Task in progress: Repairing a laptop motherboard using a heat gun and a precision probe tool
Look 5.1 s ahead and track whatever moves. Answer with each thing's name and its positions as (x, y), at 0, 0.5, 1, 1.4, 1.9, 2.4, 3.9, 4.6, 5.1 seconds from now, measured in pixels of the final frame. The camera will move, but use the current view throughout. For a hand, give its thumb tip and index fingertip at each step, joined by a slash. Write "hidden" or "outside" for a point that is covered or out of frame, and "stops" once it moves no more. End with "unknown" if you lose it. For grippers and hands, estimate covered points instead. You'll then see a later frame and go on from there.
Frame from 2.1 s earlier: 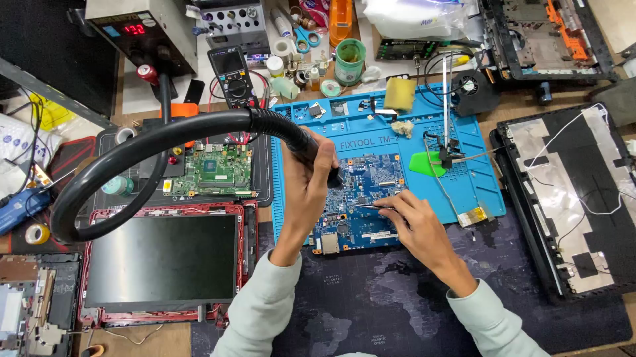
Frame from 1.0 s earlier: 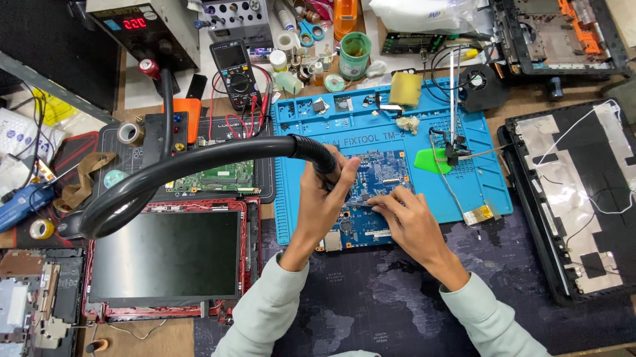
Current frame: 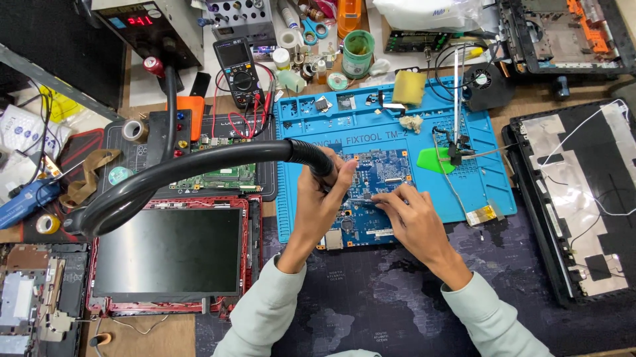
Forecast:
black hot air gun with hose: (317, 161) (320, 161) (322, 162) (320, 163) (322, 164) (317, 163) (265, 135) (274, 131) (285, 110)
thin metal tweezers: (370, 201) (366, 203) (367, 203) (365, 203) (369, 200) (384, 193) (368, 105) (358, 108) (359, 108)
left hand: (354, 161)/(346, 171) (357, 161)/(349, 172) (358, 163)/(351, 171) (355, 165)/(349, 172) (359, 165)/(353, 170) (354, 164)/(345, 171) (284, 112)/(276, 123) (295, 112)/(287, 122) (303, 93)/(293, 98)
right hand: (379, 202)/(373, 202) (376, 205)/(371, 204) (378, 204)/(372, 203) (376, 203)/(371, 202) (378, 202)/(374, 199) (390, 197)/(383, 190) (355, 112)/(359, 103) (350, 112)/(353, 106) (349, 111)/(352, 106)

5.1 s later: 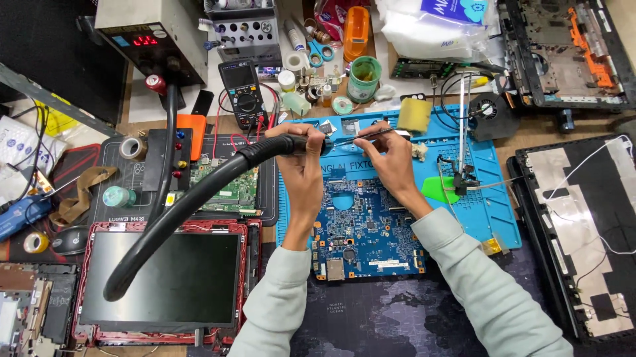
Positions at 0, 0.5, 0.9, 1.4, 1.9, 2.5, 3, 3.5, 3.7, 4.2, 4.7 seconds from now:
black hot air gun with hose: (293, 145) (300, 128) (297, 128) (295, 180) (335, 196) (337, 200) stops
thin metal tweezers: (366, 137) (366, 138) (368, 136) (402, 192) (397, 228) (392, 230) (393, 230) (393, 229) (393, 229) (398, 229) (400, 227)
left hand: (313, 129)/(301, 133) (324, 120)/(315, 119) (322, 121)/(314, 123) (322, 168)/(310, 171) (372, 209)/(362, 215) (372, 209)/(364, 215) (374, 209)/(364, 218) (374, 210)/(365, 219) (375, 211)/(367, 220) (378, 214)/(370, 219) (375, 212)/(364, 220)
right hand: (356, 139)/(359, 134) (357, 138)/(361, 135) (361, 138)/(364, 134) (392, 194)/(392, 189) (385, 230)/(384, 227) (382, 232)/(380, 227) (381, 232)/(381, 227) (381, 233)/(380, 228) (381, 234)/(380, 228) (382, 233)/(382, 227) (386, 230)/(386, 225)

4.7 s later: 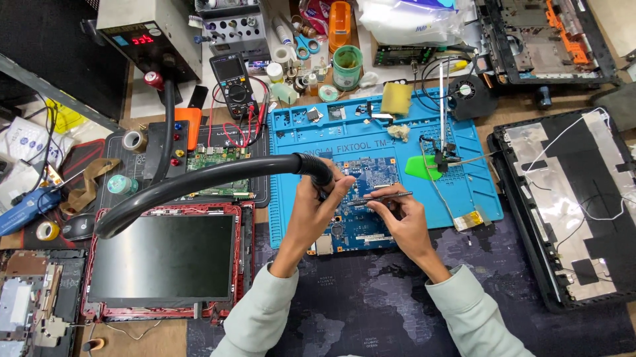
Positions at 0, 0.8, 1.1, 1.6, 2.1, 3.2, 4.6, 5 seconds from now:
black hot air gun with hose: (317, 170) (318, 168) (314, 173) (313, 171) (326, 180) (313, 175) (321, 172) (323, 172)

